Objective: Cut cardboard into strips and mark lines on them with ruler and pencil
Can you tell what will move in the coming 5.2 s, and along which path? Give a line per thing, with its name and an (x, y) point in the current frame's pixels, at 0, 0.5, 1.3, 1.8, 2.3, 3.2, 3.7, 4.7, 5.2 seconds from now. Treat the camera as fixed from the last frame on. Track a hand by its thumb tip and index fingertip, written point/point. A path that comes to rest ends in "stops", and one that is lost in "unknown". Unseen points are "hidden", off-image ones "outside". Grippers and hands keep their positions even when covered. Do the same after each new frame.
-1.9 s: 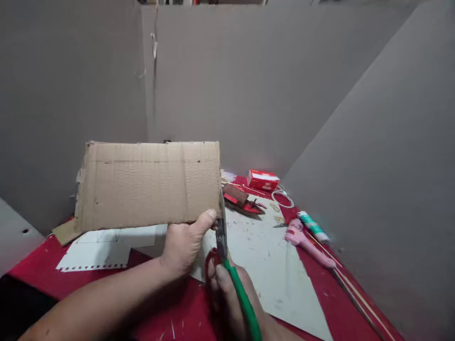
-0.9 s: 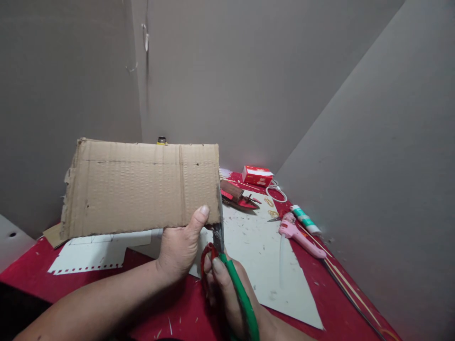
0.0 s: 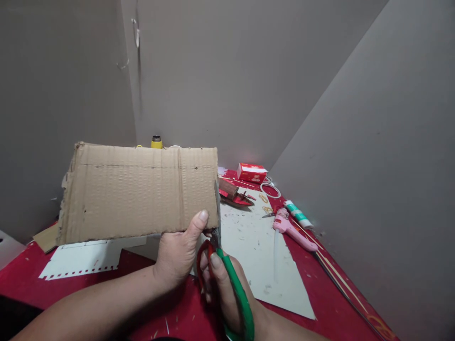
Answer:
brown corrugated cardboard sheet: (141, 192) (149, 186) (138, 192) (137, 193) (136, 190) (143, 198) (146, 199) (152, 195) (150, 182)
scissors with green and red handles: (217, 248) (220, 247) (222, 241) (222, 243) (222, 245) (227, 235) (230, 237) (232, 246) (230, 238)
left hand: (206, 209)/(205, 217) (177, 205)/(182, 209) (180, 207)/(183, 216) (177, 207)/(188, 232) (172, 203)/(183, 223) (182, 215)/(187, 230) (184, 217)/(192, 237) (188, 218)/(194, 249) (180, 208)/(187, 233)
right hand: (209, 254)/(200, 272) (211, 251)/(201, 273) (212, 244)/(206, 265) (211, 247)/(209, 270) (217, 262)/(212, 275) (217, 237)/(210, 259) (219, 239)/(212, 264) (221, 246)/(208, 279) (222, 241)/(208, 265)

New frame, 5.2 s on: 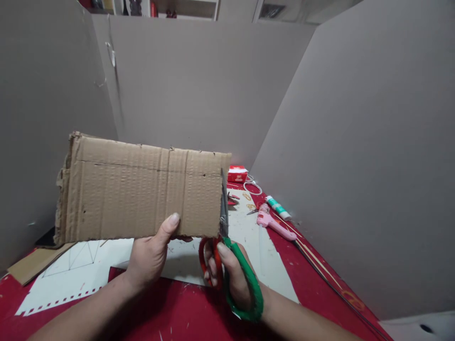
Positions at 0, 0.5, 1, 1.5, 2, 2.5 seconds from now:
brown corrugated cardboard sheet: (144, 191) (159, 187) (137, 168) (154, 170) (158, 183) (164, 174)
scissors with green and red handles: (224, 237) (223, 235) (222, 234) (243, 255) (233, 247) (230, 256)
left hand: (176, 213)/(183, 238) (177, 207)/(182, 206) (173, 202)/(170, 205) (172, 199)/(163, 196) (170, 199)/(158, 183) (172, 200)/(164, 193)
right hand: (217, 241)/(207, 267) (215, 242)/(206, 268) (223, 238)/(213, 268) (254, 257)/(249, 308) (241, 247)/(229, 284) (238, 258)/(230, 297)

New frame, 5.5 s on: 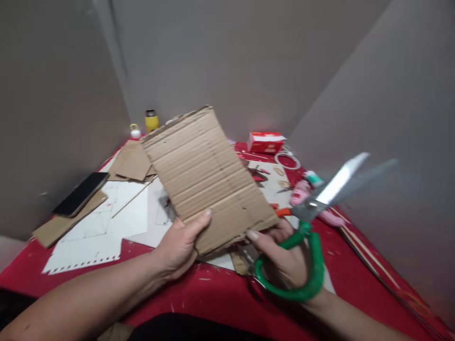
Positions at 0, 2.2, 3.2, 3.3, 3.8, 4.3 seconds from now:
brown corrugated cardboard sheet: (210, 185) (185, 156) (187, 153) (186, 152) (186, 152) (188, 155)
scissors with green and red handles: (302, 216) (257, 246) (258, 244) (257, 243) (257, 245) (254, 244)
left hand: (216, 209)/(217, 197) (191, 183)/(182, 169) (197, 186)/(189, 168) (196, 186)/(189, 167) (196, 187)/(190, 168) (194, 188)/(191, 170)
right hand: (246, 226)/(237, 213) (267, 258)/(247, 278) (266, 256)/(249, 269) (264, 258)/(248, 273) (260, 258)/(254, 279) (250, 253)/(252, 284)

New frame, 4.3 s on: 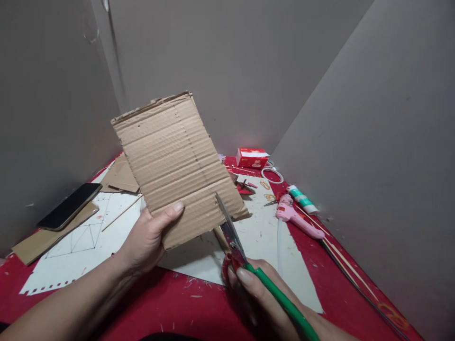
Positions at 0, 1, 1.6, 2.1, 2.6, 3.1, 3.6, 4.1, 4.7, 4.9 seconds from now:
brown corrugated cardboard sheet: (180, 171) (177, 177) (178, 180) (182, 185) (181, 196) (183, 197) (186, 200) (188, 208) stops
left hand: (185, 203)/(183, 185) (184, 200)/(175, 179) (183, 199)/(174, 180) (190, 205)/(184, 187) (182, 196)/(179, 182) (185, 203)/(180, 181) (184, 202)/(182, 184) (188, 208)/(187, 193) (185, 204)/(186, 189) (182, 198)/(177, 181)
right hand: (237, 267)/(239, 299) (237, 266)/(240, 295) (235, 268)/(246, 294) (232, 264)/(230, 288) (231, 268)/(234, 299) (234, 266)/(241, 289) (231, 268)/(215, 284) (226, 267)/(219, 282) (228, 270)/(217, 288) (228, 272)/(210, 278)

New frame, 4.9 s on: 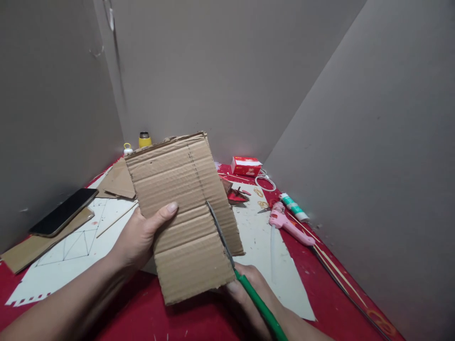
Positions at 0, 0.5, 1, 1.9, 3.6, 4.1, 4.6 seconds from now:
brown corrugated cardboard sheet: (184, 214) (187, 222) (188, 223) (188, 223) (178, 216) (186, 230) (177, 218)
scissors with green and red handles: (234, 270) (236, 271) (239, 273) hidden (235, 269) (268, 291) (262, 285)
left hand: (178, 203)/(174, 187) (181, 209)/(178, 194) (182, 210)/(180, 194) (180, 206)/(179, 194) (180, 211)/(174, 184) (183, 217)/(179, 194) (180, 210)/(175, 191)

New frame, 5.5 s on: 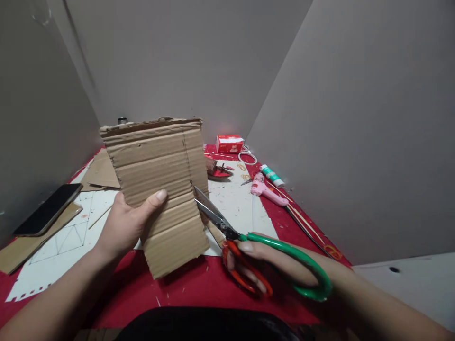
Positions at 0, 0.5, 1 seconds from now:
brown corrugated cardboard sheet: (161, 191) (169, 199) (175, 205)
scissors with green and red handles: (232, 234) (215, 220) (217, 217)
left hand: (169, 192)/(158, 173) (167, 193)/(162, 178) (168, 192)/(167, 179)
right hand: (237, 240)/(238, 278) (213, 225)/(191, 241) (218, 218)/(193, 236)

